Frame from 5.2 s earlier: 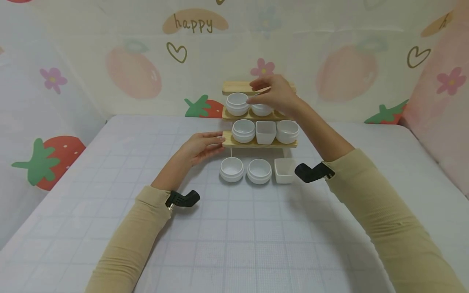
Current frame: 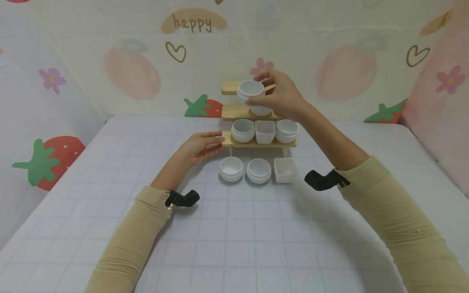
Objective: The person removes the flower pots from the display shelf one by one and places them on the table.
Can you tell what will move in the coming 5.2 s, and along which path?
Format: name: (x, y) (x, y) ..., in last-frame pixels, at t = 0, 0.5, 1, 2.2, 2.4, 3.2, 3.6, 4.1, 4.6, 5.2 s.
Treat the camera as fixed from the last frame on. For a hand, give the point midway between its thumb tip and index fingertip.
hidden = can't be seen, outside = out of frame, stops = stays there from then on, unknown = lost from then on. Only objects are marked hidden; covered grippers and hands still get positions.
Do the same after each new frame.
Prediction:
round white flower pot: (251, 92) (254, 98) (262, 102) (279, 117) (283, 121) (299, 135) (304, 142) (309, 150) (314, 155) (316, 158)
right hand: (247, 96) (251, 100) (258, 106) (273, 119) (278, 123) (292, 136) (297, 141) (302, 149) (305, 154) (307, 158)

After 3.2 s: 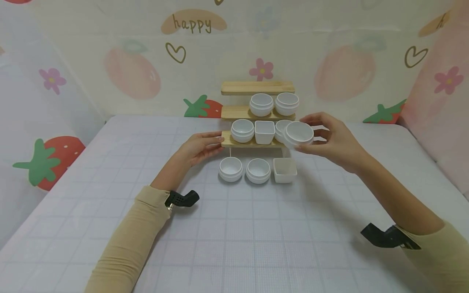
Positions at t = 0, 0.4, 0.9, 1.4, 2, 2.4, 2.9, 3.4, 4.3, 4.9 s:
round white flower pot: (298, 135) (303, 142) (308, 150) (313, 155) (315, 158) (313, 163) (313, 166) (312, 168) (311, 172) (311, 173)
right hand: (291, 136) (297, 141) (301, 149) (304, 154) (306, 158) (304, 161) (303, 163) (303, 166) (302, 170) (301, 171)

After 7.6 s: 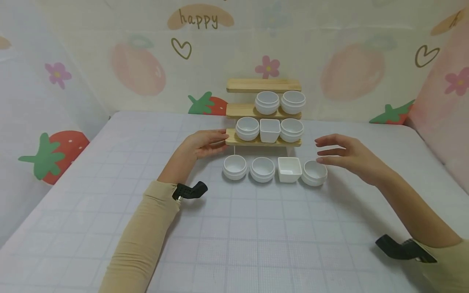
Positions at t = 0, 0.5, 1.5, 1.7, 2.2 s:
right hand: (308, 150) (303, 140) (292, 112) (289, 108) (285, 98)

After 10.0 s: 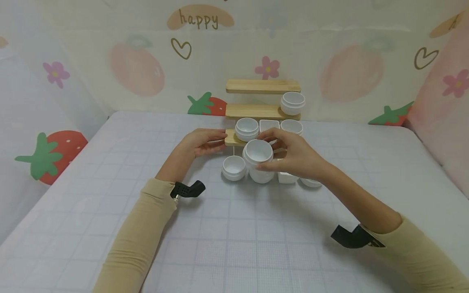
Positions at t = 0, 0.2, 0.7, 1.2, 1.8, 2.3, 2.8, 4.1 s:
round white flower pot: (258, 154) (256, 157) (248, 168) (242, 177) (234, 187) (227, 193) stops
right hand: (254, 154) (252, 157) (244, 166) (238, 175) (230, 185) (224, 189) (224, 190) (230, 186)

